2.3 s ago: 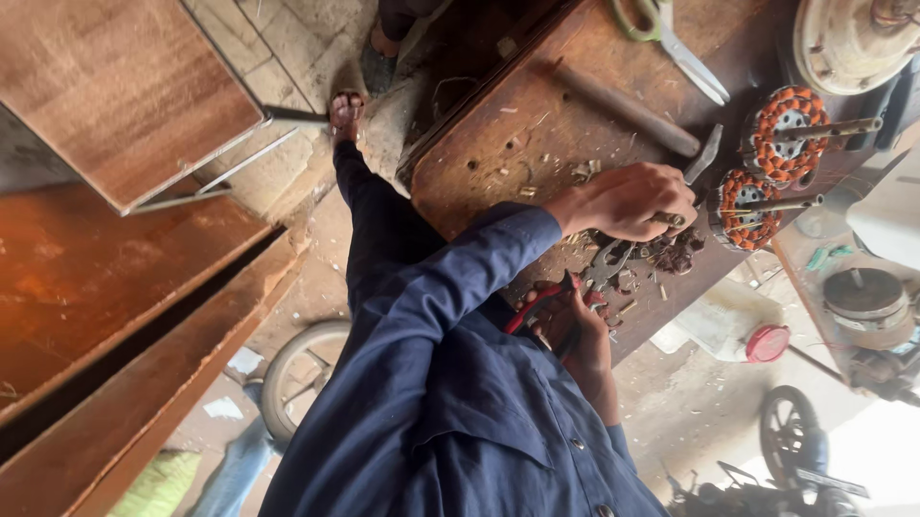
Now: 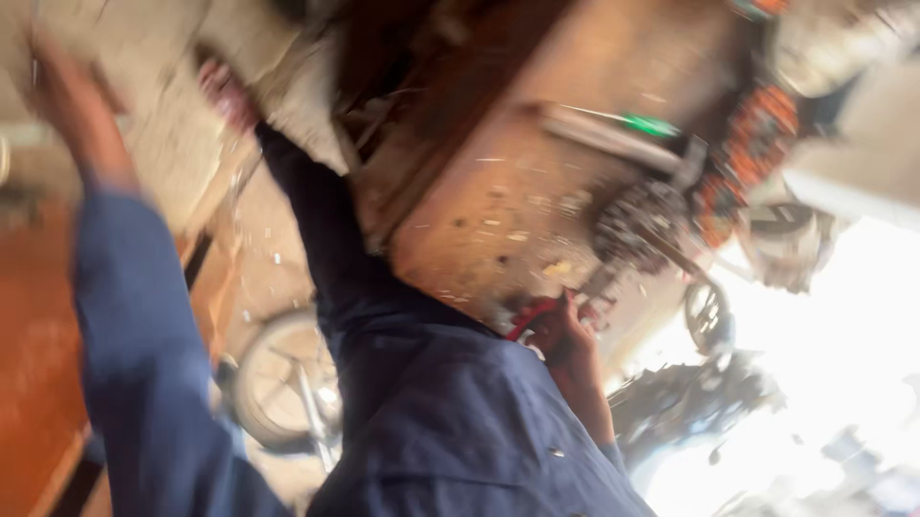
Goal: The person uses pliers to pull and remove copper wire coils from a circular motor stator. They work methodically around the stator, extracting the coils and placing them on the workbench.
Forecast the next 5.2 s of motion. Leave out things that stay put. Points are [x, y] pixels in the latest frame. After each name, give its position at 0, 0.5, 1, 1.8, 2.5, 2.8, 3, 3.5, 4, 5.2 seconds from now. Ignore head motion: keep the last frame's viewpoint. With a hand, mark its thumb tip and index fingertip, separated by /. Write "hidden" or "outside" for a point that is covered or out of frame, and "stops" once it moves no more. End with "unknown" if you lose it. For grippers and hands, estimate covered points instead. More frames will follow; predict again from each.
red and black handled pliers: [572, 299] [567, 330] [551, 324] [552, 313] [592, 349] [565, 338] [556, 331] [564, 324] [564, 336] [547, 316]
dark motor stator with burnt copper coils: [637, 225] [637, 225] [618, 238] [616, 241] [603, 244] [602, 244] [606, 244] [615, 246] [598, 234] [584, 224]
left hand: outside/[30, 2] [371, 244]/[337, 227] [681, 275]/[681, 247] [675, 298]/[668, 245] [660, 296]/[650, 243] [662, 296]/[646, 246] [662, 297]/[648, 247] [676, 304]/[658, 250] [642, 278]/[653, 258] [617, 254]/[632, 252]
right hand: [570, 279]/[528, 288] [565, 334]/[534, 333] [561, 320]/[526, 295] [554, 305]/[517, 322] [599, 371]/[564, 338] [559, 342]/[531, 345] [561, 341]/[519, 328] [569, 333]/[530, 324] [545, 376]/[529, 319] [547, 329]/[509, 303]

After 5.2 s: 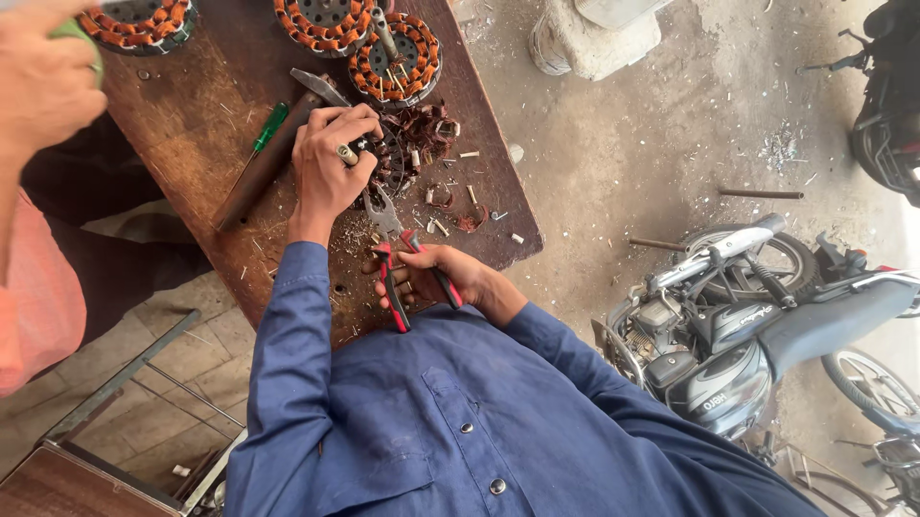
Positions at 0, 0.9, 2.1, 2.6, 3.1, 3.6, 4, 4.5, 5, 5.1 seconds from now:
red and black handled pliers: [394, 241] [389, 246] [384, 239] [387, 256] [385, 267] [385, 274] [374, 276] [381, 270] [387, 264] [389, 260]
dark motor stator with burnt copper coils: [364, 154] [363, 159] [364, 158] [361, 178] [356, 186] [351, 195] [352, 199] [356, 194] [358, 183] [357, 181]
left hand: [365, 155]/[376, 137] [363, 159]/[374, 142] [363, 145]/[382, 145] [357, 168]/[376, 166] [356, 178]/[372, 175] [354, 185]/[378, 161] [353, 185]/[375, 173] [355, 181]/[375, 178] [355, 173]/[374, 171] [355, 172]/[375, 170]
right hand: [395, 252]/[362, 268] [392, 241]/[360, 264] [379, 243]/[357, 257] [383, 263]/[368, 270] [387, 279]/[375, 298] [385, 307]/[366, 301] [381, 298]/[357, 316] [393, 273]/[358, 305] [398, 271]/[367, 276] [399, 269]/[370, 275]

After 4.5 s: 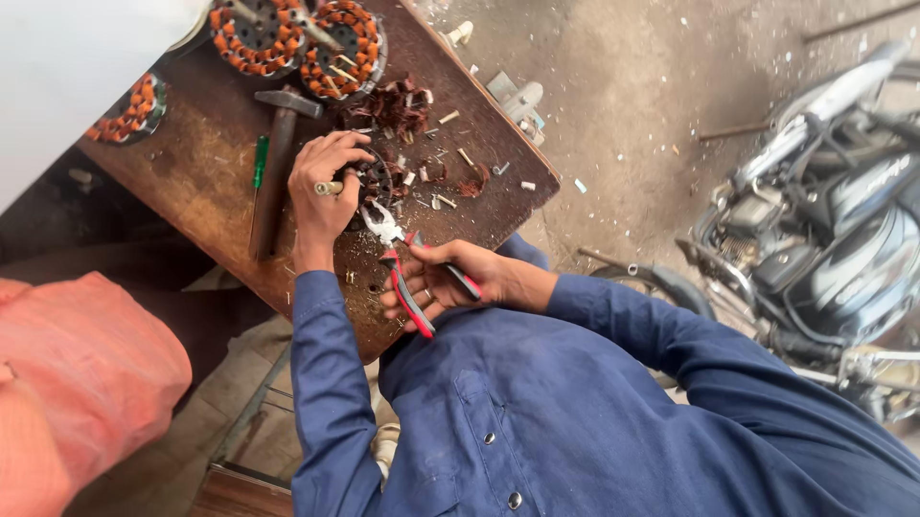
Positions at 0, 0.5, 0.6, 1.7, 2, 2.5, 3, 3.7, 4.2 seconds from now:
red and black handled pliers: [398, 247] [407, 239] [408, 236] [410, 234] [402, 231] [402, 227] [411, 233] [407, 224] [404, 222]
dark motor stator with burnt copper coils: [351, 181] [349, 170] [348, 168] [350, 158] [349, 151] [357, 153] [358, 155] [355, 154] [347, 155]
left hand: [346, 169]/[364, 159] [343, 162]/[360, 153] [343, 160]/[361, 151] [347, 144]/[363, 138] [350, 144]/[368, 134] [356, 144]/[374, 142] [361, 149]/[372, 117] [360, 146]/[373, 134] [351, 142]/[367, 140]
right hand: [411, 246]/[388, 286] [417, 243]/[393, 257] [418, 240]/[396, 256] [412, 246]/[402, 259] [411, 236]/[391, 258] [405, 232]/[397, 262] [412, 233]/[391, 262] [404, 225]/[388, 255] [401, 227]/[395, 250]

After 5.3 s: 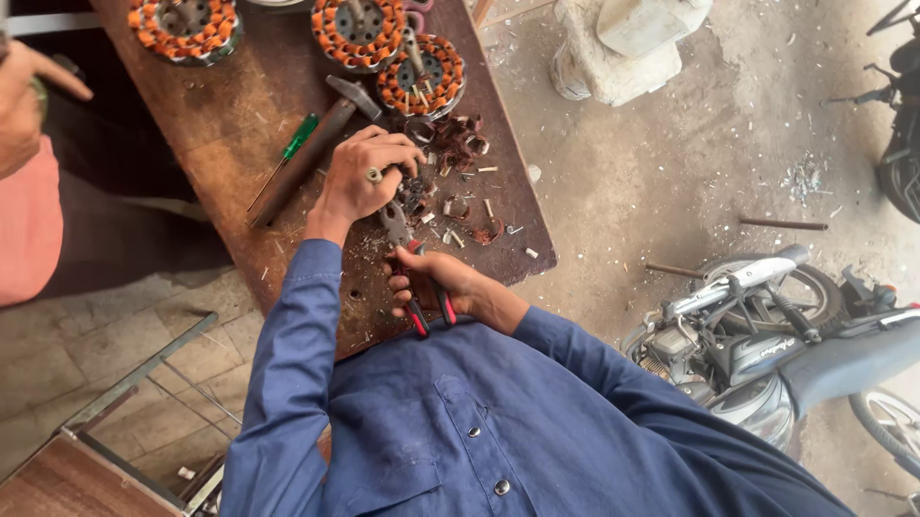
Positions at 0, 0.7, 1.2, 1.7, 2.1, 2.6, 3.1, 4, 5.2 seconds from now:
red and black handled pliers: [405, 248] [421, 270] [426, 301] [426, 273] [434, 261] [442, 261] [439, 253] [461, 258] [427, 248]
dark motor stator with burnt copper coils: [388, 177] [410, 190] [408, 202] [407, 194] [406, 192] [406, 183] [402, 179] [403, 182] [399, 170]
left hand: [392, 170]/[405, 174] [413, 184]/[429, 190] [409, 180]/[427, 186] [408, 179]/[422, 167] [400, 183]/[422, 179] [402, 175]/[422, 176] [404, 170]/[425, 171] [404, 166]/[432, 153] [403, 163]/[425, 153]
right hand: [390, 243]/[379, 269] [416, 283]/[404, 291] [426, 322]/[407, 301] [425, 287]/[409, 287] [434, 266]/[419, 273] [445, 252]/[423, 269] [447, 253]/[424, 264] [458, 290]/[437, 287] [429, 254]/[397, 272]

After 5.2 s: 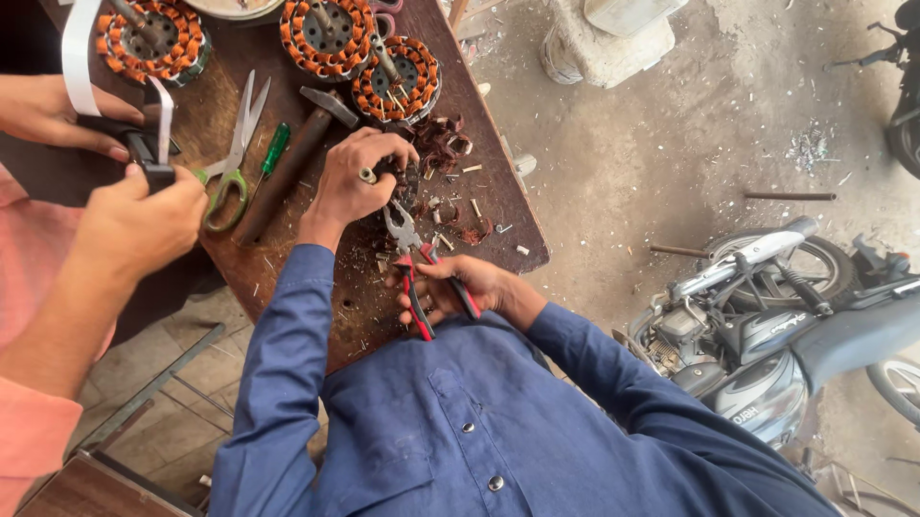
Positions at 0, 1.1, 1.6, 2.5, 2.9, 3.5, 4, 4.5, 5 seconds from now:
red and black handled pliers: [414, 254] [423, 256] [416, 257] [414, 255] [424, 248] [427, 246] [418, 238] [427, 238] [432, 236]
right hand: [416, 261]/[385, 280] [419, 285]/[399, 290] [420, 290]/[392, 301] [420, 288]/[387, 306] [423, 261]/[401, 297] [427, 251]/[402, 278] [420, 234]/[392, 278] [421, 233]/[411, 264] [417, 242]/[424, 259]

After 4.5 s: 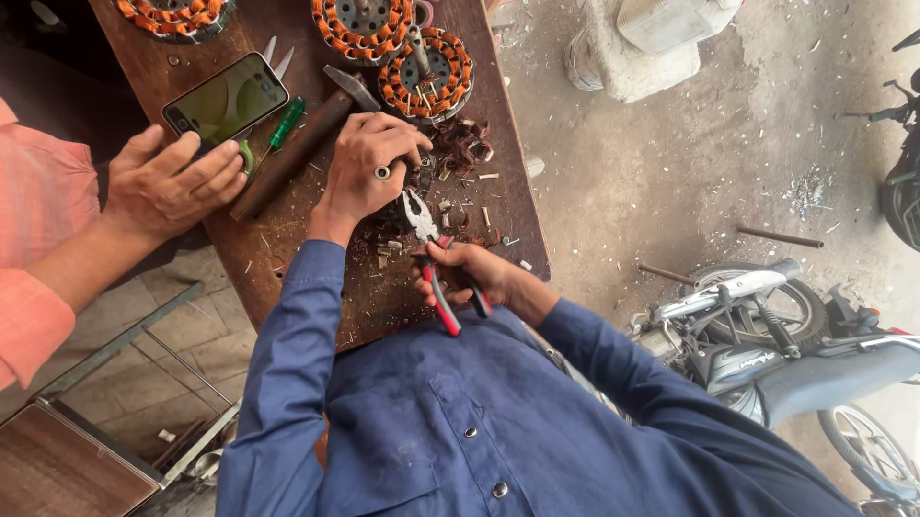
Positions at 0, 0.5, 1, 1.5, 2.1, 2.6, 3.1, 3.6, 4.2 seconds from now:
red and black handled pliers: [431, 246] [435, 242] [424, 255] [437, 238] [439, 235] [430, 242] [414, 263] [413, 255] [418, 245]
right hand: [426, 240]/[411, 270] [421, 248]/[425, 264] [423, 256]/[398, 268] [439, 231]/[422, 256] [449, 224]/[429, 258] [425, 255]/[413, 268] [414, 275]/[385, 278] [403, 259]/[377, 282] [409, 249]/[405, 269]

